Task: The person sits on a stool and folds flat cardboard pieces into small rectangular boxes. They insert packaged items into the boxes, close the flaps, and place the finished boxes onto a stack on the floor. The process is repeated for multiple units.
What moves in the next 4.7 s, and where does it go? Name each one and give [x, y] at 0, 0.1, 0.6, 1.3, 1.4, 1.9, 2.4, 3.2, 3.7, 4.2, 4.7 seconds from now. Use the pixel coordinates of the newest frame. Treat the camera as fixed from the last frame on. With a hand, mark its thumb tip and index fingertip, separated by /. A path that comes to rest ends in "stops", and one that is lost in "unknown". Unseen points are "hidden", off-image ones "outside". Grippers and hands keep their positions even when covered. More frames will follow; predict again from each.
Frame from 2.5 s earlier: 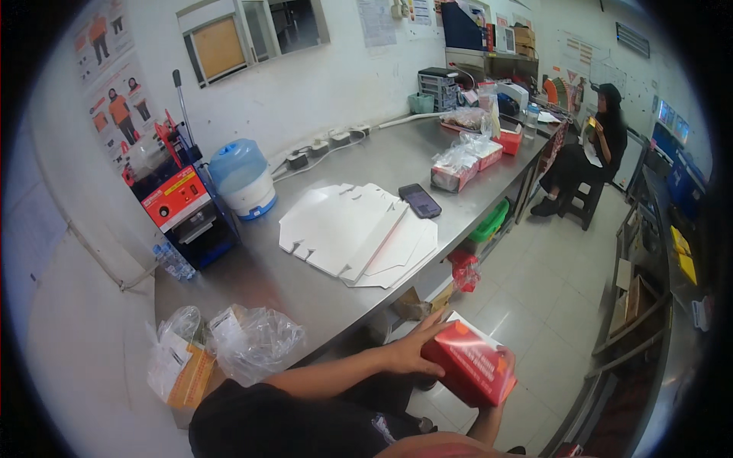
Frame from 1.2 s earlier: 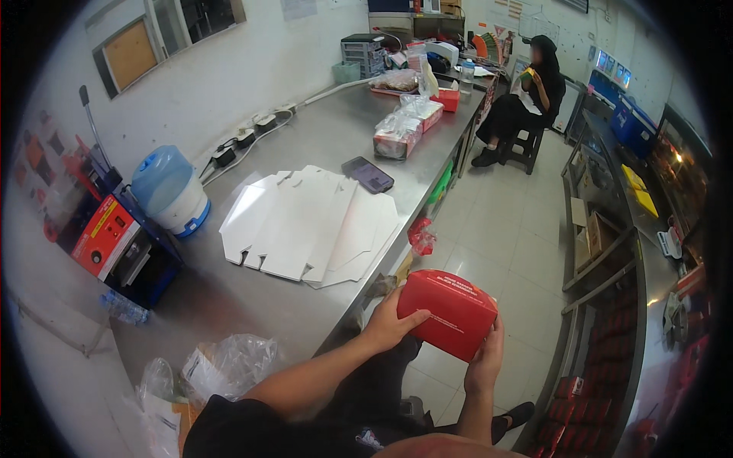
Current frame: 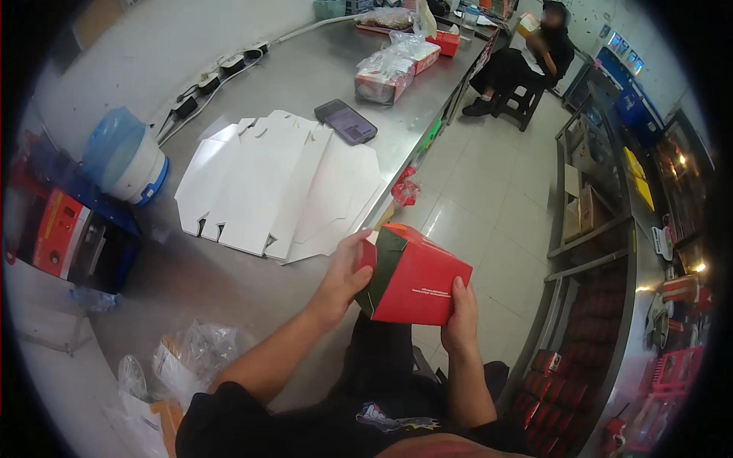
red cardboard food box: [415, 276] [418, 278] [418, 286] [429, 320] [429, 324] [428, 344] [416, 319] [418, 306] [412, 317] [421, 325] [420, 325]
left hand: [372, 265]/[366, 235] [374, 273]/[372, 235] [379, 264]/[374, 233] [409, 301]/[410, 283] [415, 311]/[412, 293] [416, 328]/[417, 309] [395, 311]/[393, 288] [397, 317]/[396, 283] [403, 335]/[410, 300] [406, 340]/[414, 307] [406, 340]/[413, 305]
right hand: [461, 276]/[444, 265] [461, 275]/[446, 266] [456, 292]/[459, 267] [442, 352]/[470, 317] [444, 356]/[467, 324] [442, 363]/[455, 340] [439, 329]/[443, 305] [453, 305]/[462, 279] outside outside outside

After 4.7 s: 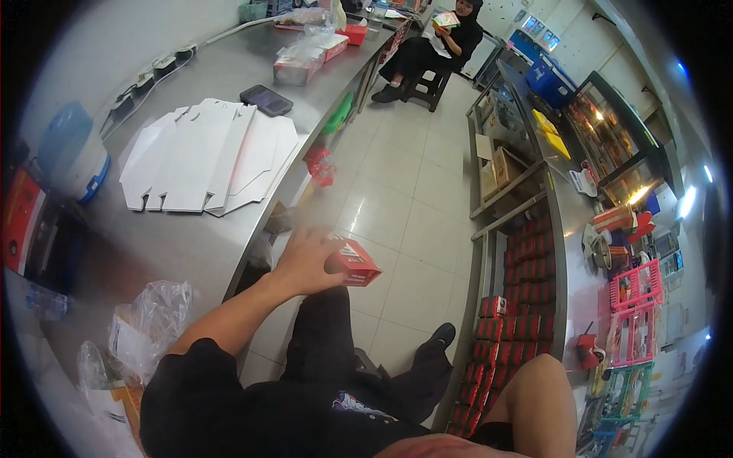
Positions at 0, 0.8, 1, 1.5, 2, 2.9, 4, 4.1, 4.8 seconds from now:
red cardboard food box: [352, 262] [351, 263] [351, 262] [348, 260] [358, 250] [391, 345] [385, 346] [387, 348] [381, 354]
left hand: [342, 278]/[341, 245] [343, 277]/[342, 242] [342, 277]/[341, 244] [338, 276]/[342, 242] [345, 271]/[347, 235] [372, 354]/[391, 342] [369, 357]/[385, 342] [370, 359]/[387, 343] [361, 361]/[382, 346]
right hand: [438, 369]/[442, 359] [439, 388]/[445, 376] [440, 393]/[447, 381] [443, 399]/[451, 385] [463, 439]/[463, 424] [265, 370]/[281, 374] [280, 379]/[280, 375] [283, 379]/[279, 375] [275, 383]/[267, 380]

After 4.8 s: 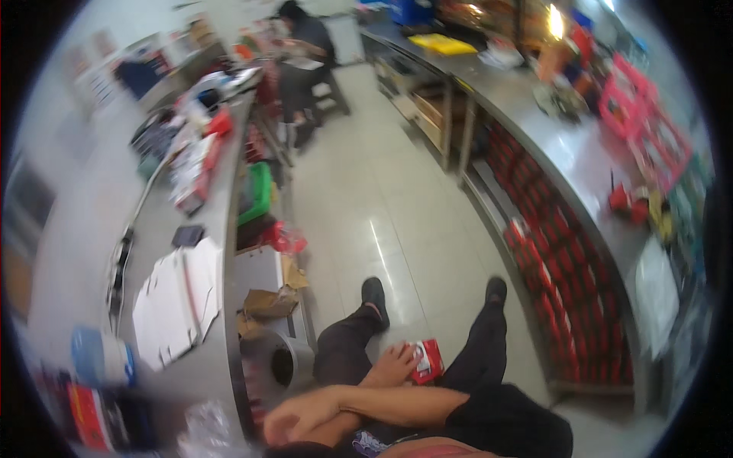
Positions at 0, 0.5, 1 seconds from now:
red cardboard food box: [423, 361] [441, 332] [472, 294]
left hand: [410, 378]/[418, 354] [425, 352]/[439, 326] [456, 313]/[467, 287]
right hand: [292, 444]/[290, 444] [312, 359]/[306, 362] [368, 301]/[367, 308]

